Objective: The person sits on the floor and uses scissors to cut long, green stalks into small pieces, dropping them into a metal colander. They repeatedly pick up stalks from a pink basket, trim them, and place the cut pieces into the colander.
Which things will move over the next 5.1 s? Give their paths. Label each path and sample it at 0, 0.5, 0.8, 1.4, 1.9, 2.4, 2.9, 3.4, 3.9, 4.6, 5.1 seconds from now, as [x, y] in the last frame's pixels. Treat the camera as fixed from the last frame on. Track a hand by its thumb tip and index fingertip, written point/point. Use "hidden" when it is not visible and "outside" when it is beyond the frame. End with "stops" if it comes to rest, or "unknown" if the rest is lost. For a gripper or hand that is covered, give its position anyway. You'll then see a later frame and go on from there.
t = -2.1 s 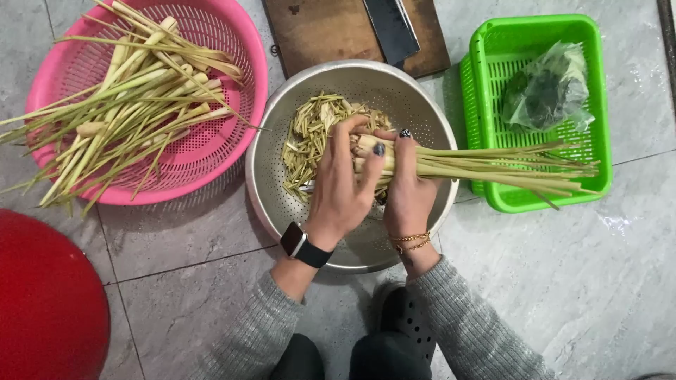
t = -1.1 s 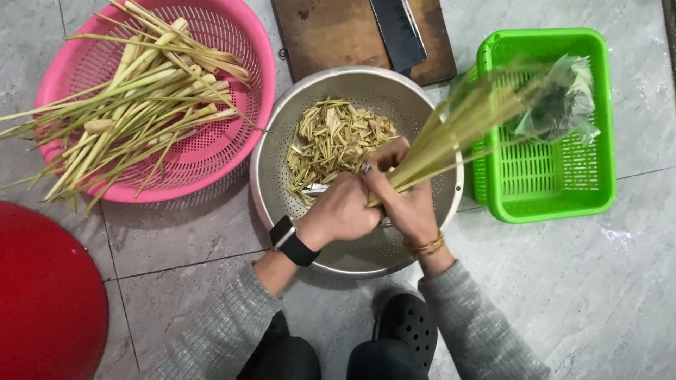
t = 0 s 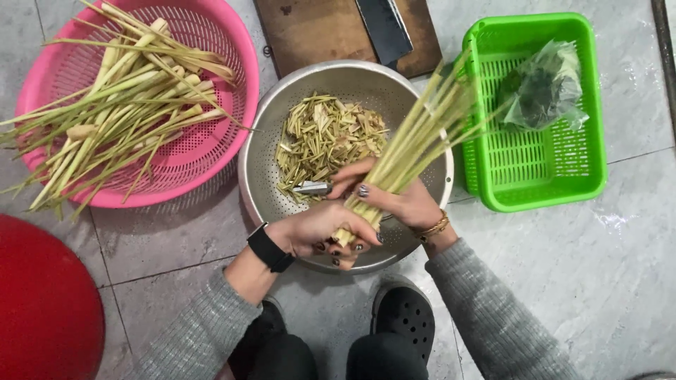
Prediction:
bundle of lemongrass stalks: [396, 167] [397, 172] [381, 186] [388, 185] [388, 192] [391, 193] [387, 194] [385, 202] [379, 215] stops
left hand: [381, 234]/[361, 239] [375, 241]/[363, 244] [377, 240]/[363, 250] [366, 254]/[358, 265] [366, 258]/[360, 270] [372, 265]/[360, 274] [361, 265]/[355, 265] [363, 272]/[356, 279] [367, 282]/[361, 280] [366, 299]/[353, 301] [358, 296]/[335, 300]
right hand: [354, 190]/[336, 174] [363, 178]/[350, 176] [353, 183]/[346, 181] [369, 177]/[360, 170] [378, 186]/[366, 182] [387, 166]/[377, 168] [380, 162]/[370, 157] [391, 160]/[373, 151] [382, 162]/[363, 150] [407, 155]/[384, 141] [413, 152]/[385, 128]

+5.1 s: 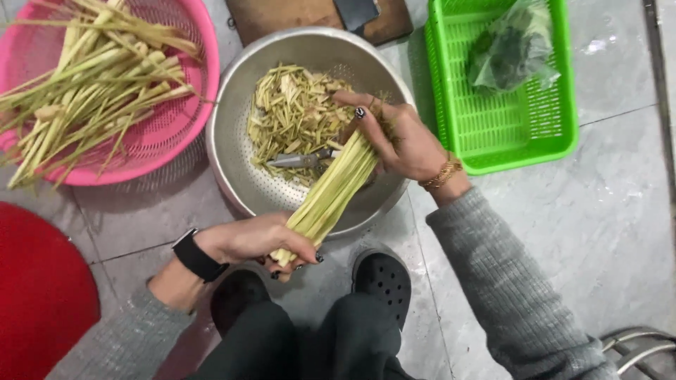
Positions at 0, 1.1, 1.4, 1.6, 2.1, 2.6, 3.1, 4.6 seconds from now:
bundle of lemongrass stalks: [338, 182] [410, 143] [405, 184] [417, 171] [295, 158] [337, 199] [287, 222] [250, 189]
left hand: [321, 259]/[299, 264] [347, 207]/[346, 154] [272, 120]/[324, 105] [252, 130]/[312, 113] [259, 102]/[294, 136] [357, 227]/[347, 220] [330, 223]/[329, 209] [284, 150]/[284, 191]
right hand: [362, 118]/[336, 95] [423, 110]/[401, 155] [393, 148]/[365, 190] [434, 138]/[392, 178] [320, 186]/[298, 154] [321, 235]/[330, 163] [304, 180]/[327, 182] [353, 123]/[315, 96]

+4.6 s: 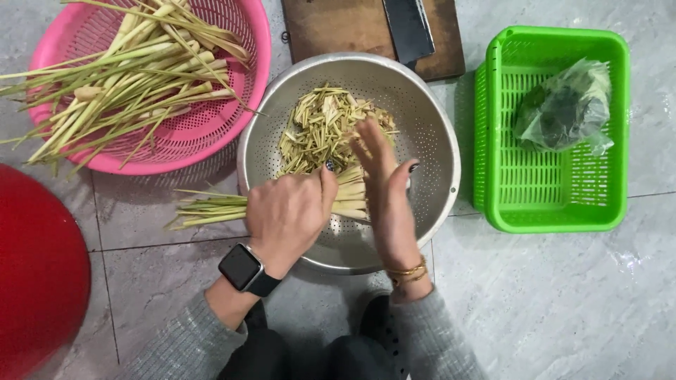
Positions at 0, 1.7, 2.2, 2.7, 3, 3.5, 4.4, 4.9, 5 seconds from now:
bundle of lemongrass stalks: [280, 204] [251, 169] [249, 176] [239, 170] [249, 172] [254, 174] [278, 178] stops
scissors with gold and white handles: hidden [325, 223] [322, 225] [324, 217] [319, 216] [326, 210] [344, 212] [346, 208] [346, 207]
left hand: [323, 168]/[312, 211] [290, 114]/[273, 167] [297, 117]/[281, 157] [292, 116]/[276, 143] [296, 116]/[282, 157] [301, 119]/[288, 164] [320, 124]/[311, 172] stops
right hand: [412, 156]/[367, 118] [330, 231]/[306, 214] [300, 230]/[296, 204] [332, 204]/[291, 202] [310, 220]/[301, 202] [337, 215]/[320, 202] [324, 207]/[313, 220] [327, 195]/[320, 219] [326, 194]/[318, 217]

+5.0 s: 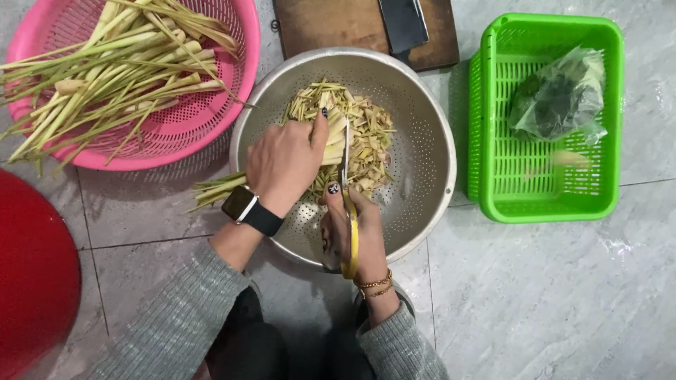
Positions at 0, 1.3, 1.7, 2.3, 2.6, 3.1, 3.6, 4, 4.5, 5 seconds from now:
bundle of lemongrass stalks: [275, 169] [255, 175] [275, 166] [282, 168] [290, 170] [290, 169] [302, 167] [289, 172] [287, 179] [286, 171]
scissors with gold and white handles: [344, 198] [555, 188] [540, 173] [545, 175] [520, 143] [523, 155] [513, 153] stops
left hand: [321, 113]/[310, 161] [298, 126]/[277, 169] [303, 131]/[283, 183] [309, 141]/[286, 184] [317, 143]/[295, 186] [315, 143]/[287, 184] [323, 148]/[297, 188] [318, 149]/[289, 193] [320, 146]/[300, 189] [315, 140]/[294, 185]
right hand: [325, 186]/[317, 209] [525, 193]/[548, 184] [557, 176]/[563, 169] [555, 185]/[559, 175] [512, 156]/[529, 139] [527, 189]/[514, 147] [569, 176]/[576, 192] [555, 173]/[565, 189] [483, 165]/[492, 165] [523, 63]/[521, 61]

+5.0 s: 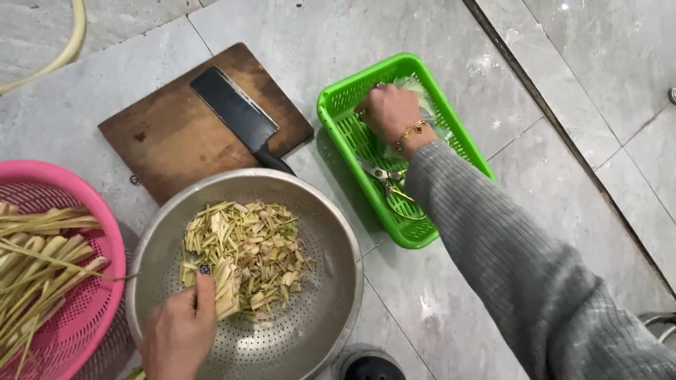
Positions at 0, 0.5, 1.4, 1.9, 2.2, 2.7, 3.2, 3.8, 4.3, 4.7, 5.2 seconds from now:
bundle of lemongrass stalks: [188, 322] [191, 317] [178, 347] [181, 338] [183, 340] [181, 343] [189, 354] [201, 350] [181, 352] [181, 351] [142, 350]
scissors with gold and white handles: [390, 183] [390, 183] [390, 183] [390, 183] [390, 183] [390, 183] [390, 183] [390, 183] [393, 180] [435, 212] [237, 379]
left hand: [206, 275]/[204, 328] [209, 273]/[204, 326] [210, 285]/[216, 334] [210, 282]/[214, 331] [210, 284]/[212, 333] [201, 283]/[211, 336] [204, 295]/[222, 334] [214, 303]/[232, 330] [203, 295]/[213, 324] [200, 299]/[208, 314] [158, 296]/[172, 318]
right hand: [355, 114]/[353, 112] [348, 108]/[352, 115] [353, 120]/[346, 113] [352, 116]/[352, 115] [355, 105]/[360, 115] [298, 225]/[300, 221] [229, 273]/[226, 270] [244, 271]/[241, 273] [405, 202]/[408, 177] [419, 214]/[420, 180] outside/[218, 374]

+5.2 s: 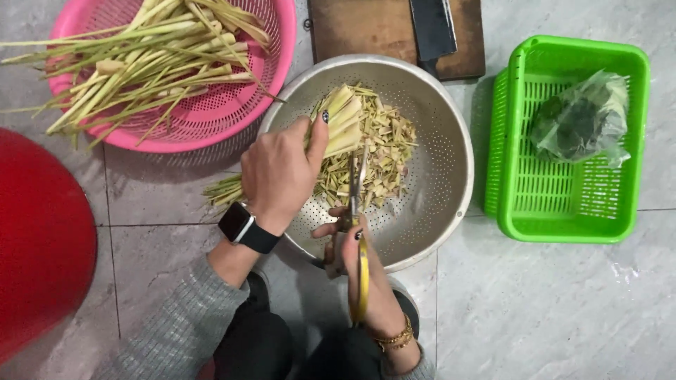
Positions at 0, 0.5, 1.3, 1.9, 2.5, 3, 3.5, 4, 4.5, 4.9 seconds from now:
bundle of lemongrass stalks: [285, 158] [298, 184] [305, 188] [305, 188] [305, 191] [306, 192] [319, 208] [322, 211] [340, 204] [301, 149]
scissors with gold and white handles: [354, 227] [352, 229] [358, 224] [360, 218] [361, 217] [364, 216] [390, 202] [400, 206] [417, 198] [360, 217]
left hand: [325, 124]/[314, 151] [340, 150]/[323, 179] [344, 156]/[327, 191] [347, 157]/[329, 190] [349, 164]/[326, 195] [349, 166]/[325, 194] [361, 175]/[345, 219] [367, 181]/[355, 224] [358, 186]/[335, 224] [320, 129]/[312, 158]
right hand: [354, 226]/[328, 216] [361, 220]/[317, 230] [353, 218]/[331, 234] [358, 207]/[332, 229] [361, 204]/[335, 229] [364, 201]/[338, 230] [365, 189]/[358, 200] [372, 188]/[373, 189] [390, 174]/[388, 175] [363, 210]/[329, 205]

